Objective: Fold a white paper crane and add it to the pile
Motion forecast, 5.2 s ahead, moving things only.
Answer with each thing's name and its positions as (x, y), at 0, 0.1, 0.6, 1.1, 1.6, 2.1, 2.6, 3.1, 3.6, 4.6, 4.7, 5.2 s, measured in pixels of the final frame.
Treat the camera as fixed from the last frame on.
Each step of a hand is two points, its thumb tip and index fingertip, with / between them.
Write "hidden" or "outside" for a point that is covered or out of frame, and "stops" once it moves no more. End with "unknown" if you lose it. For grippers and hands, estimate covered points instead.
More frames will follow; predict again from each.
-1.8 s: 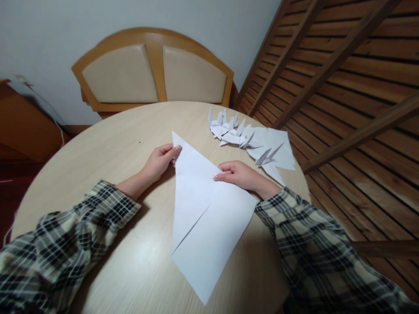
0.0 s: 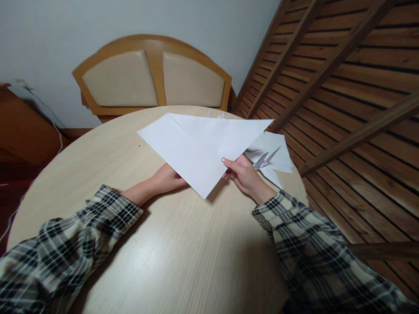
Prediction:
white folded paper sheet: (200, 148) (197, 146) (196, 146) (192, 144) (194, 154) (196, 154) (195, 139) (197, 143) (200, 147) (196, 218) stops
left hand: (196, 182)/(201, 167) (200, 197)/(211, 168) (206, 172)/(209, 176) (180, 158)/(180, 153) (180, 158)/(180, 157) (183, 156)/(185, 152) (186, 160)/(188, 155) (194, 172)/(194, 175) (159, 139)/(175, 145) (187, 167)/(188, 172) (190, 170)/(188, 175) (190, 175)/(190, 179)
right hand: (220, 159)/(220, 157) (216, 162)/(218, 164) (203, 168)/(202, 168) (211, 170)/(209, 163) (215, 179)/(202, 167) (212, 188)/(200, 175) (214, 167)/(211, 173) (224, 155)/(222, 162) (228, 152)/(227, 157) (213, 179)/(219, 187) (213, 178)/(219, 186) (213, 181)/(220, 187)

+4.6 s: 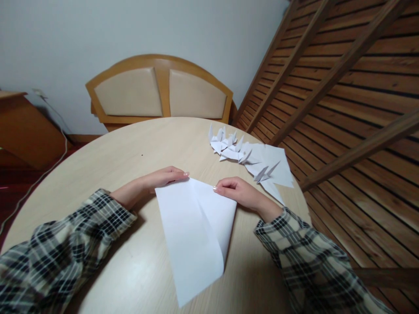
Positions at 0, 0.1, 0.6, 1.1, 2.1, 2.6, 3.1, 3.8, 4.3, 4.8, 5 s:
white folded paper sheet: (195, 231) (196, 230) (196, 231) (196, 232) (195, 234) (195, 233) (195, 233) (195, 234) (194, 230) (189, 208) (189, 208)
left hand: (189, 177)/(189, 182) (191, 181)/(189, 185) (191, 185)/(190, 189) (191, 185)/(191, 188) (195, 186)/(192, 191) (195, 185)/(192, 191) (195, 185)/(192, 192) (195, 185)/(192, 192) (195, 185)/(192, 190) (187, 172)/(185, 175) (188, 172)/(184, 176)
right hand: (214, 191)/(220, 199) (214, 189)/(220, 198) (213, 193)/(220, 199) (212, 193)/(220, 201) (210, 193)/(222, 200) (211, 193)/(224, 199) (210, 192)/(225, 199) (210, 193)/(224, 199) (211, 185)/(225, 197) (226, 168)/(219, 179) (225, 173)/(221, 178)

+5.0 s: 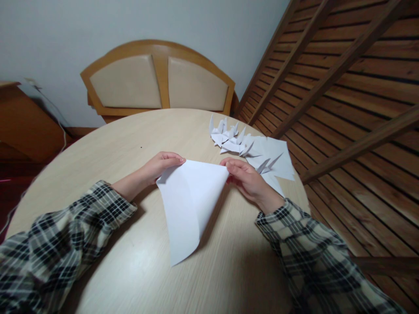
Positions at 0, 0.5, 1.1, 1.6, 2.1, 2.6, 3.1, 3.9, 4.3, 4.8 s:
white folded paper sheet: (189, 200) (189, 200) (203, 196) (207, 189) (208, 189) (208, 187) (209, 184) stops
right hand: (226, 164)/(222, 170) (224, 161)/(220, 170) (221, 163)/(224, 156) (215, 171)/(216, 162) (215, 171)/(217, 163) (215, 170)/(218, 163) (218, 164)/(219, 161) (227, 156)/(222, 162) stops

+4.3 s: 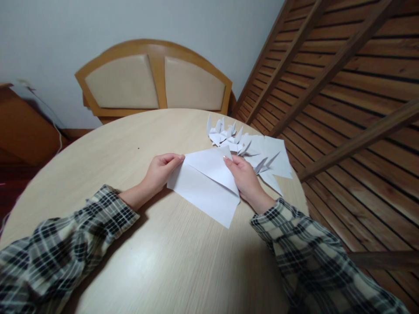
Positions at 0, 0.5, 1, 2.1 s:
white folded paper sheet: (207, 181) (207, 182) (207, 183) (213, 189)
right hand: (223, 157)/(220, 162) (223, 158)/(221, 163) (223, 158)/(221, 161) (232, 151)/(222, 154)

